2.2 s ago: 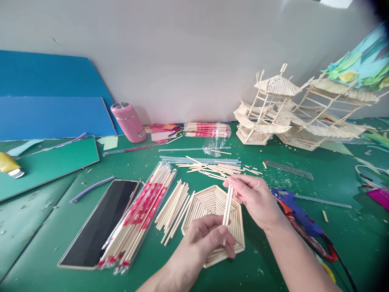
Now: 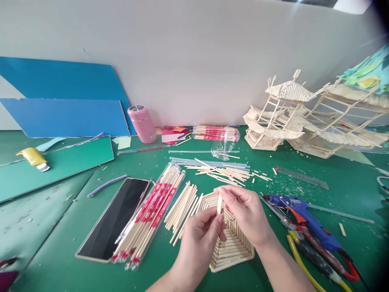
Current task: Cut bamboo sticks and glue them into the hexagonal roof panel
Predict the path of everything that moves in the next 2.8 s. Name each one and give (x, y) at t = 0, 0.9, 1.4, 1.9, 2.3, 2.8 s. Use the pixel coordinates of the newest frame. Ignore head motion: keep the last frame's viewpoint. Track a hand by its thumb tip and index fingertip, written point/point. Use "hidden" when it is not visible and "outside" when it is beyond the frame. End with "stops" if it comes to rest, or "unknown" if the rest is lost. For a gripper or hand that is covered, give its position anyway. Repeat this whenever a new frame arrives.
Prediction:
pair of bamboo sticks: (219, 211) (224, 220) (224, 221) (236, 232) (235, 227) (233, 224)
left hand: (226, 215)/(231, 226) (230, 216)/(241, 233) (229, 217)/(236, 224) (241, 226)/(250, 244) (239, 223)/(248, 234) (239, 221)/(247, 230)
right hand: (221, 192)/(217, 201) (225, 193)/(229, 208) (259, 202)/(253, 198) (241, 212)/(240, 224) (240, 209)/(239, 221) (238, 207)/(237, 216)

